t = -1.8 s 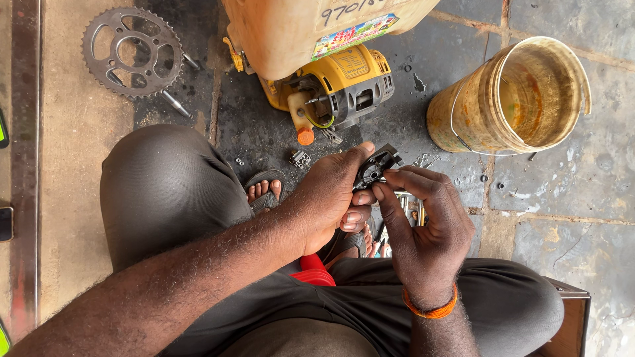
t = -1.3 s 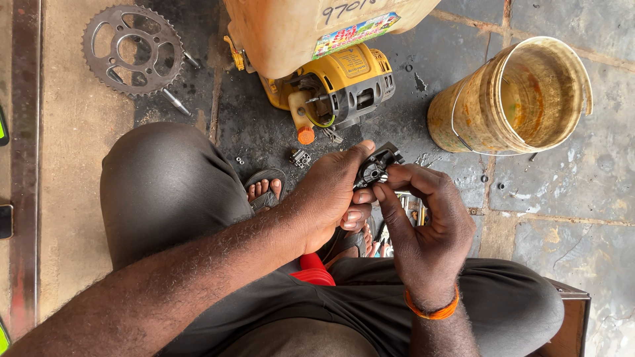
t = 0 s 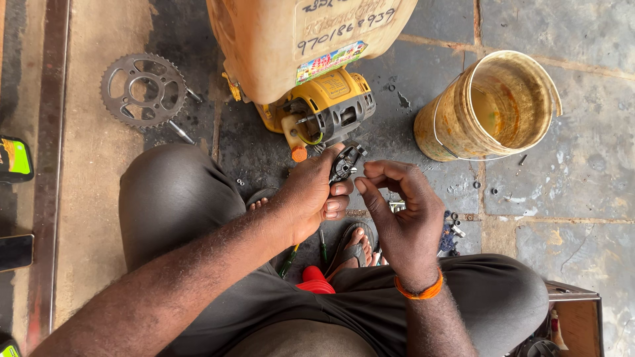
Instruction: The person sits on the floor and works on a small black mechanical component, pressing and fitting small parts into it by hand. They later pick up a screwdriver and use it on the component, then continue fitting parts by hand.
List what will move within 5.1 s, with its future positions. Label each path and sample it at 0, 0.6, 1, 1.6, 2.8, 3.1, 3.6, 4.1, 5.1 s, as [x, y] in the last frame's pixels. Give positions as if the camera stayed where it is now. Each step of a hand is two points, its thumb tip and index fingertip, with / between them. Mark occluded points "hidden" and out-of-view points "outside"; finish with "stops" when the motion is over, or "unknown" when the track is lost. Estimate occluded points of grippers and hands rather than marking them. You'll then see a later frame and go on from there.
black plastic mechanical component: [346, 163] [345, 160] [343, 159] [339, 156] [339, 164] [340, 163] [341, 166] [352, 172] [358, 171]
small black and silver valve insert: [349, 170] [351, 165] [351, 165] [375, 174] [360, 183] [359, 188] [360, 186] [359, 179] [362, 176]
left hand: [338, 147]/[343, 171] [338, 145]/[340, 171] [337, 144]/[341, 169] [330, 140]/[332, 163] [333, 145]/[333, 171] [332, 145]/[332, 171] [335, 147]/[341, 175] [343, 155]/[350, 181] [348, 155]/[354, 181]
right hand: [359, 187]/[371, 169] [351, 178]/[361, 162] [351, 177]/[357, 158] [390, 177]/[384, 168] [367, 201]/[375, 181] [366, 204]/[373, 184] [374, 194]/[371, 168] [368, 192]/[379, 168] [370, 184]/[385, 180]

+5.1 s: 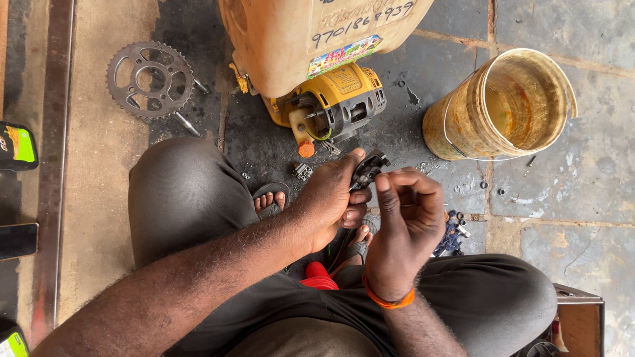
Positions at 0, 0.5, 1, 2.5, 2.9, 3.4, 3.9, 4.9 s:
right hand: [380, 184]/[397, 181] [368, 187]/[376, 174] [369, 189]/[381, 180] [372, 196]/[377, 175] stops

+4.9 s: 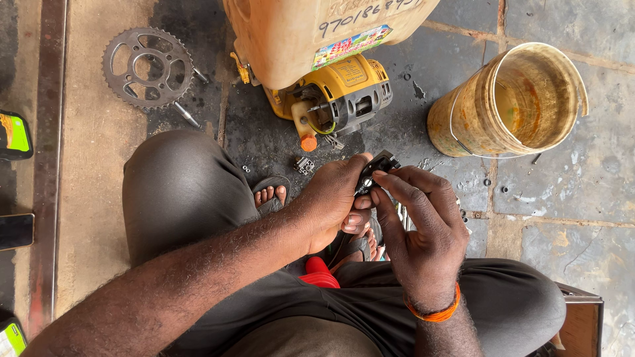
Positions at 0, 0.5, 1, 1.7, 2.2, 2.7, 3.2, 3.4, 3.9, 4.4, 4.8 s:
black plastic mechanical component: [375, 171] [373, 169] [374, 169] [378, 175] [387, 183] [352, 180] [345, 175] [343, 176] [346, 175] [353, 176] [368, 174]
left hand: [368, 157]/[368, 188] [364, 156]/[368, 187] [364, 154]/[373, 188] [371, 157]/[375, 188] [377, 152]/[373, 187] [344, 149]/[347, 177] [339, 145]/[341, 178] [336, 146]/[340, 178] [334, 146]/[343, 182] [346, 147]/[340, 177] [361, 144]/[352, 181]
right hand: [377, 197]/[380, 174] [373, 191]/[379, 172] [370, 191]/[378, 175] [378, 195]/[407, 173] [385, 201]/[410, 165] [351, 198]/[369, 158] [345, 193]/[359, 151] [344, 193]/[359, 150] [344, 193]/[365, 155] [356, 192]/[361, 180] [369, 194]/[387, 180]

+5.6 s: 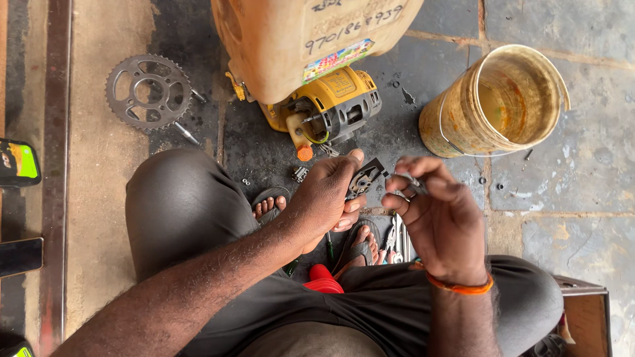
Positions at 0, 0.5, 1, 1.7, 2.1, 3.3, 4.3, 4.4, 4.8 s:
black plastic mechanical component: [364, 179] [373, 187] [379, 195] [377, 188] [380, 193] [384, 172] [335, 210] [336, 207] [343, 203]
left hand: [360, 155]/[349, 183] [370, 161]/[387, 185] [375, 162]/[394, 188] [369, 155]/[374, 179] [375, 159]/[371, 178] [373, 188]/[367, 153] [340, 223]/[333, 202] [340, 216]/[328, 192] [343, 218]/[331, 186]
right hand: [433, 183]/[416, 175] [376, 199]/[372, 175] [376, 208]/[371, 176] [377, 193]/[369, 172] [381, 200]/[373, 179] [385, 182]/[382, 173] [341, 216]/[338, 199] [345, 212]/[338, 194] [352, 208]/[345, 187]

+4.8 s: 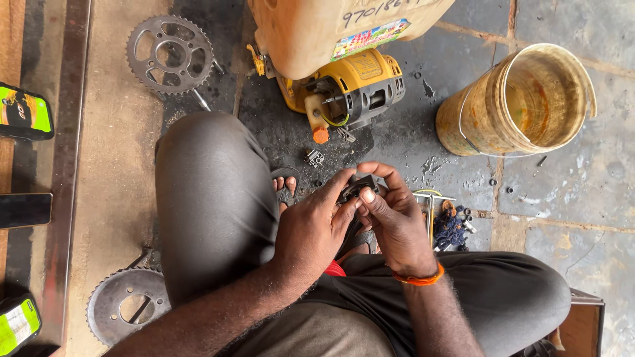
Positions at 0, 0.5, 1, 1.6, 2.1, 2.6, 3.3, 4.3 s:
black plastic mechanical component: [359, 187] [374, 190] [364, 196] [379, 186] [352, 171] [324, 164] [366, 165] [372, 172]
small black and silver valve insert: hidden hidden hidden hidden hidden hidden [394, 174] [392, 193]
left hand: [358, 202]/[349, 169] [376, 216]/[366, 181] [358, 175]/[375, 197] [369, 175]/[391, 194] [347, 185]/[343, 198] [331, 182]/[340, 177] [355, 155]/[371, 180] [362, 161]/[381, 187]
right hand: [367, 193]/[362, 172] [383, 193]/[376, 192] [378, 196]/[369, 189] [387, 186]/[388, 172] [374, 184]/[373, 163] [338, 170]/[342, 158] [411, 181]/[402, 167] [400, 196]/[403, 185]

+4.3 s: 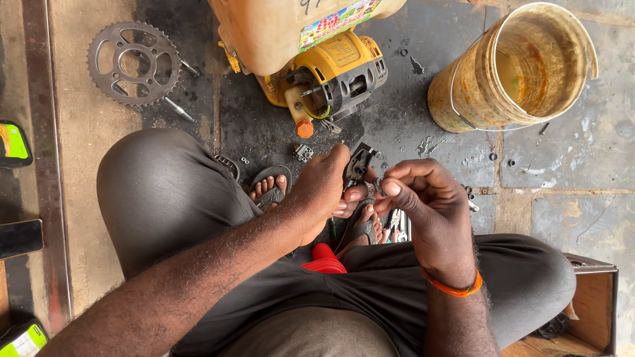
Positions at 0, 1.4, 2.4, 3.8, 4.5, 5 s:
black plastic mechanical component: [358, 165] [367, 170] [368, 171] [369, 175] [371, 174] [375, 175]
small black and silver valve insert: [380, 185] [368, 182] [364, 183] [366, 184] [370, 182] [371, 181]
left hand: [347, 155]/[369, 179] [357, 160]/[365, 188] [357, 162]/[368, 188] [360, 165]/[371, 190] [361, 164]/[375, 193] [361, 162]/[367, 190]
right hand: [389, 188]/[391, 176] [377, 186]/[385, 177] [369, 195]/[380, 173] stops

